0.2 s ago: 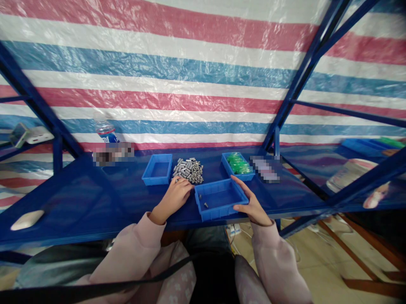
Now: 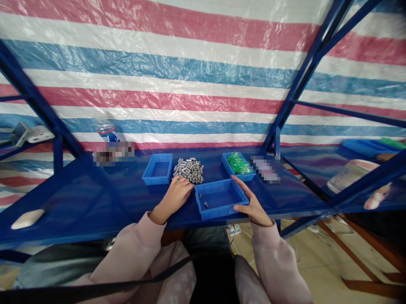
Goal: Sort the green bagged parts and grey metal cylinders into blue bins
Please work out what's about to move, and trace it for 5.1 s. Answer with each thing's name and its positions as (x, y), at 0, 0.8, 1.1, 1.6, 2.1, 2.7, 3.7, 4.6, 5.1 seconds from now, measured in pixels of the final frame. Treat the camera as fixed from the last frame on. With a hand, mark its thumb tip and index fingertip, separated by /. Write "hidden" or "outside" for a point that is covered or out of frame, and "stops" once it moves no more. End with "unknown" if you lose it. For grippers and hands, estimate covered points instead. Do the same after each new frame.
blue plastic bin with a few metal cylinders: (221, 199) (218, 198) (216, 197) (216, 197) (218, 198) (219, 198) (218, 198) (218, 198) (228, 195)
left hand: (192, 188)/(195, 191) (188, 179)/(191, 179) (189, 185)/(195, 182) (196, 187)/(199, 181) (193, 188)/(194, 190) (191, 187)/(193, 189) (199, 178)/(202, 178) (195, 184)/(202, 180) (200, 187)/(204, 181)
right hand: (234, 206)/(233, 177) (232, 208)/(232, 176) (227, 210)/(231, 176) (227, 210)/(231, 175) (230, 209)/(232, 175) (232, 206)/(234, 175) (230, 208)/(231, 176) (231, 210)/(232, 176) (239, 207)/(242, 176)

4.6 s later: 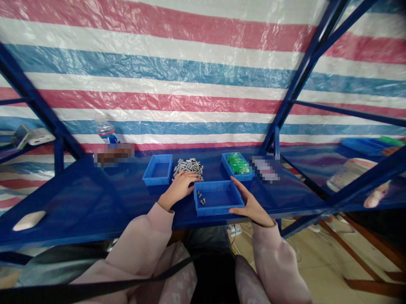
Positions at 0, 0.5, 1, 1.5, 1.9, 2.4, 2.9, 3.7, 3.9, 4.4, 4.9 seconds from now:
blue plastic bin with a few metal cylinders: (218, 198) (228, 194) stops
left hand: (194, 184)/(202, 181) (200, 187)/(203, 181) (200, 187)/(204, 184) (203, 190)/(203, 188) (202, 180)/(203, 177) (208, 188)/(211, 182) (200, 183)/(200, 182) (200, 185)/(201, 186) (200, 185)/(199, 186) (203, 190)/(202, 190) (204, 182)/(203, 180)
right hand: (230, 210)/(231, 176) (238, 206)/(241, 176) (241, 206)/(242, 176) (240, 203)/(243, 175) (239, 203)/(243, 175) (238, 204)/(240, 177) unknown

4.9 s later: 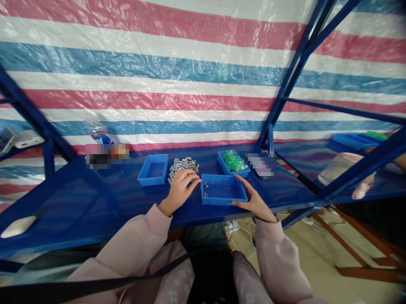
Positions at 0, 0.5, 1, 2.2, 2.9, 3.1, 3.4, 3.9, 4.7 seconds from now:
left hand: (199, 180)/(199, 179) (204, 187)/(208, 185) (201, 181)/(203, 173) (193, 180)/(193, 181) (194, 179)/(198, 182) (198, 180)/(201, 180) (203, 184)/(206, 184) (195, 178)/(195, 178) (195, 183)/(195, 183)
right hand: (233, 201)/(235, 175) (232, 202)/(234, 176) (231, 204)/(231, 181) (238, 200)/(247, 193) (233, 204)/(239, 195) (232, 204)/(237, 194) (232, 204)/(235, 193) stops

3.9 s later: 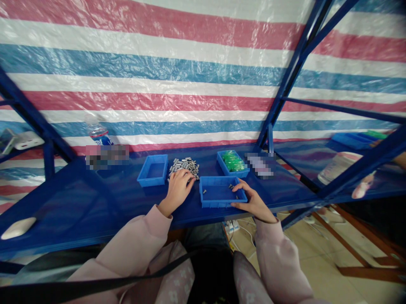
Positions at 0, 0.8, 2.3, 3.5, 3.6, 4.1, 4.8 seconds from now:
left hand: (195, 179)/(195, 178) (194, 183)/(194, 183) (191, 181)/(186, 181) (198, 178)/(196, 178) (199, 180)/(197, 180) (203, 187)/(202, 185) (195, 177)/(198, 169)

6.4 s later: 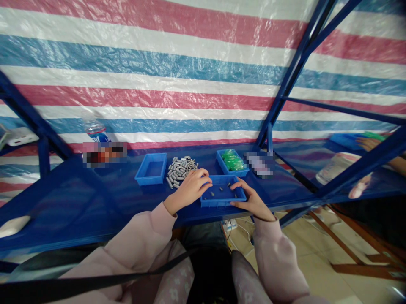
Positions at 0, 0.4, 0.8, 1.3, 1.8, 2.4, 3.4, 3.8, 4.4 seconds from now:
blue plastic bin with a few metal cylinders: (222, 191) (221, 191) (222, 190) (221, 190) (221, 191) (222, 190) (223, 187) (227, 182) (223, 187)
left hand: (211, 184)/(212, 185) (182, 161)/(188, 152) (189, 176)/(187, 177) (190, 179)/(189, 181) (197, 177)/(196, 178) (200, 176)/(200, 172) (190, 179)/(195, 174) (191, 178)/(194, 179) (191, 177)/(192, 180)
right hand: (230, 204)/(232, 190) (230, 204)/(232, 190) (231, 203)/(232, 190) (230, 204)/(233, 190) (230, 203)/(232, 190) (230, 203)/(232, 190) (231, 201)/(240, 195) (235, 196)/(246, 194) (231, 201)/(240, 195)

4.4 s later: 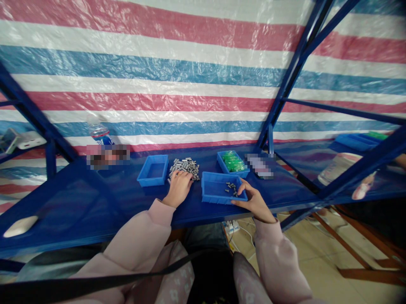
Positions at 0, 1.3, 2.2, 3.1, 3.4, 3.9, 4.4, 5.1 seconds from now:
left hand: (192, 179)/(193, 181) (200, 178)/(202, 173) (193, 180)/(193, 181) (186, 181)/(191, 179) (188, 176)/(192, 171) (200, 179)/(201, 171) (190, 180)/(189, 180) (186, 179)/(185, 181)
right hand: (231, 201)/(240, 196) (226, 203)/(230, 193) unknown

